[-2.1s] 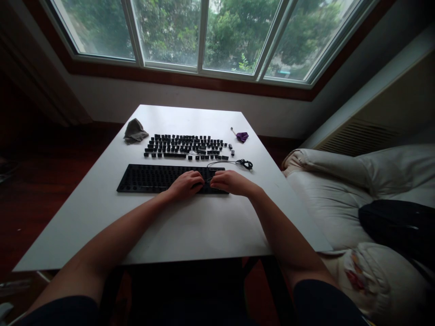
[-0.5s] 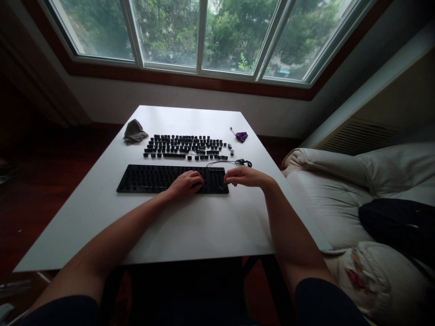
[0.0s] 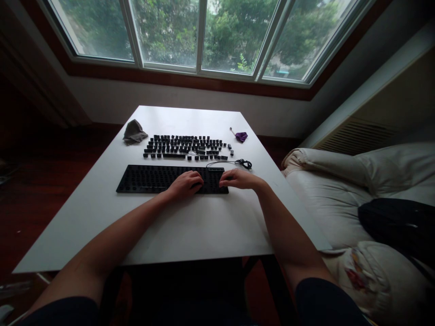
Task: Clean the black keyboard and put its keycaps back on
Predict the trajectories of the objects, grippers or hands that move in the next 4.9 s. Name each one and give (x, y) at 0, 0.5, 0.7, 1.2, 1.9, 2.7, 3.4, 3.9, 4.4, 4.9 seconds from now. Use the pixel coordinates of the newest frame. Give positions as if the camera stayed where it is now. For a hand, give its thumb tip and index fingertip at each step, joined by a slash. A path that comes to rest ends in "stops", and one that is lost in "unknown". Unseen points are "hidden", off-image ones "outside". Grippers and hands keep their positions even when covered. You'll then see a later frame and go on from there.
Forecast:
small cleaning brush: (224, 181) (224, 182) (223, 182) (225, 182) (225, 172) (224, 169) (228, 166) (224, 169) (227, 181) (228, 177)
left hand: (201, 185)/(204, 186) (201, 186)/(203, 186) (201, 186)/(204, 186) (201, 186)/(204, 186) (201, 185)/(204, 186) (201, 185)/(204, 186) (201, 187)/(204, 186) (201, 195)/(207, 187) stops
right hand: (221, 186)/(220, 187) (223, 185)/(222, 186) (221, 186)/(221, 188) (224, 186)/(223, 189) (223, 174)/(222, 176) (226, 169)/(223, 169) (226, 168)/(225, 170) (221, 172)/(223, 175) (224, 191)/(223, 190) (223, 187)/(222, 187)

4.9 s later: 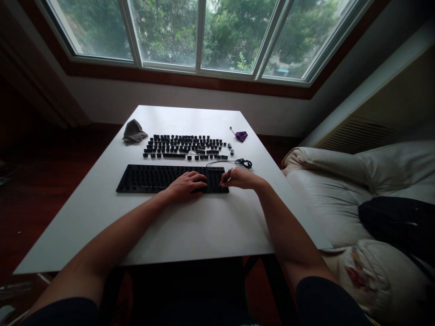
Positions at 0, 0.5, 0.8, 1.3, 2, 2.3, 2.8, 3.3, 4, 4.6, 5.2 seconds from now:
small cleaning brush: (228, 177) (241, 160) (222, 169) (215, 173) (212, 175) (212, 173) (212, 172) (211, 172) (211, 173) (210, 173) (208, 177)
left hand: (202, 193)/(209, 187) (201, 194)/(208, 187) (201, 185)/(204, 178) (199, 183)/(201, 179) (200, 185)/(200, 183) (199, 185)/(201, 181) (198, 183)/(198, 180) (196, 180)/(196, 177) stops
right hand: (223, 187)/(222, 186) (229, 170)/(227, 169) (208, 177)/(207, 176) (204, 179)/(204, 179) (201, 179)/(201, 181) (202, 178)/(203, 179) (203, 175)/(204, 182) (205, 172)/(201, 177) (204, 175)/(201, 171) (207, 173)/(203, 173) (202, 180)/(201, 177)

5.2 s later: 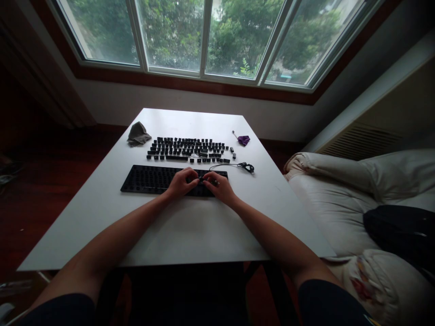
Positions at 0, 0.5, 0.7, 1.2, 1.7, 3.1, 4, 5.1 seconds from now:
grey cleaning cloth: (139, 135) (139, 135) (139, 135) (139, 135) (139, 135) (137, 134) (134, 154) (178, 169)
small cleaning brush: (211, 180) (209, 186) (215, 181) (238, 161) (237, 160) (251, 161) (247, 162) (243, 154)
left hand: (198, 179)/(197, 179) (200, 181)/(199, 182) (200, 181)/(201, 182) (205, 193)/(208, 183) (208, 200)/(213, 185) (142, 147)/(136, 140) (116, 148)/(117, 146) (174, 156)/(177, 156)
right hand: (204, 182)/(204, 179) (203, 184)/(204, 182) (213, 176)/(211, 172) (237, 161)/(236, 159) (236, 161)/(235, 158) (253, 160)/(248, 158) (251, 162)/(246, 160) (192, 183)/(192, 162)

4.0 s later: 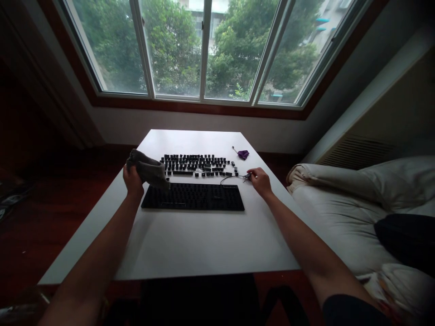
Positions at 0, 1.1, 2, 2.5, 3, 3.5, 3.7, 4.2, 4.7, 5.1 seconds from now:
black keyboard: (193, 197) (193, 197) (193, 197) (193, 197) (193, 197) (193, 197) (193, 197) (183, 197) stops
grey cleaning cloth: (150, 170) (189, 182) (222, 186) (220, 186) (218, 187) (216, 189) (211, 183) (181, 194) (153, 186) (185, 187)
left hand: (135, 165)/(135, 164) (185, 171)/(186, 171) (168, 172)/(166, 174) (158, 173)/(158, 175) (161, 170)/(161, 170) (153, 172)/(155, 171) (150, 181)/(152, 181) (149, 186)/(154, 182) (152, 191)/(154, 181) (152, 190)/(154, 182)
right hand: (252, 174)/(248, 173) (201, 195)/(200, 176) (227, 185)/(228, 185) (225, 185)/(226, 184) (224, 187)/(226, 186) (222, 187)/(225, 188) (215, 186)/(217, 186) (186, 194)/(182, 191) (155, 183)/(153, 184) (190, 185)/(186, 188)

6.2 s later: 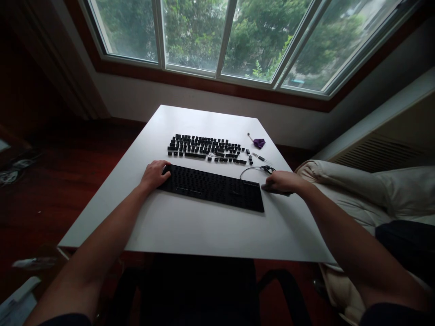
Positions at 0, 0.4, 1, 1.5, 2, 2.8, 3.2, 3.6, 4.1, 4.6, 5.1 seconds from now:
grey cleaning cloth: (269, 188) (205, 169) (179, 179) (214, 184) (271, 193) (171, 178) (190, 180) (242, 184) (266, 185) (264, 184) (263, 178)
left hand: (169, 172)/(171, 165) (174, 174)/(175, 167) (171, 180)/(176, 169) (172, 179)/(177, 169) (172, 179)/(177, 169) (170, 182)/(176, 166) (172, 182)/(177, 169) (171, 181)/(176, 169) (173, 176)/(176, 166) (171, 165)/(172, 162) (172, 166)/(172, 163)
right hand: (268, 185)/(269, 185) (209, 170)/(204, 166) (181, 177)/(173, 176) (222, 182)/(211, 181) (280, 193)/(269, 192) (173, 179)/(169, 177) (196, 183)/(188, 183) (253, 187)/(243, 188) (269, 191)/(265, 181) (262, 192)/(261, 178) (264, 178)/(261, 173)

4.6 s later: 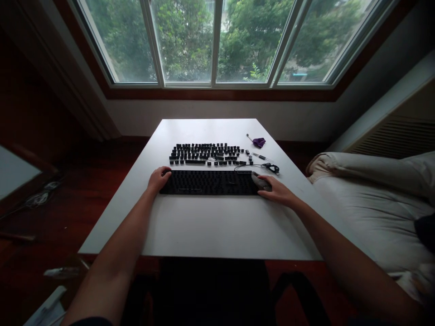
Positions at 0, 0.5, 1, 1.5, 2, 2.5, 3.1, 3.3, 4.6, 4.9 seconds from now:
grey cleaning cloth: (260, 182) (258, 176) (208, 184) (246, 179) (228, 183) (233, 183) (227, 177) (228, 190) (267, 184) (262, 194)
right hand: (259, 190)/(258, 177) (258, 176)/(255, 172) (211, 188)/(205, 183) (249, 181)/(243, 178) (229, 188)/(226, 177) (236, 185)/(231, 185) (231, 179)/(227, 176) (231, 191)/(228, 190) (269, 186)/(261, 182) (260, 191)/(255, 189)

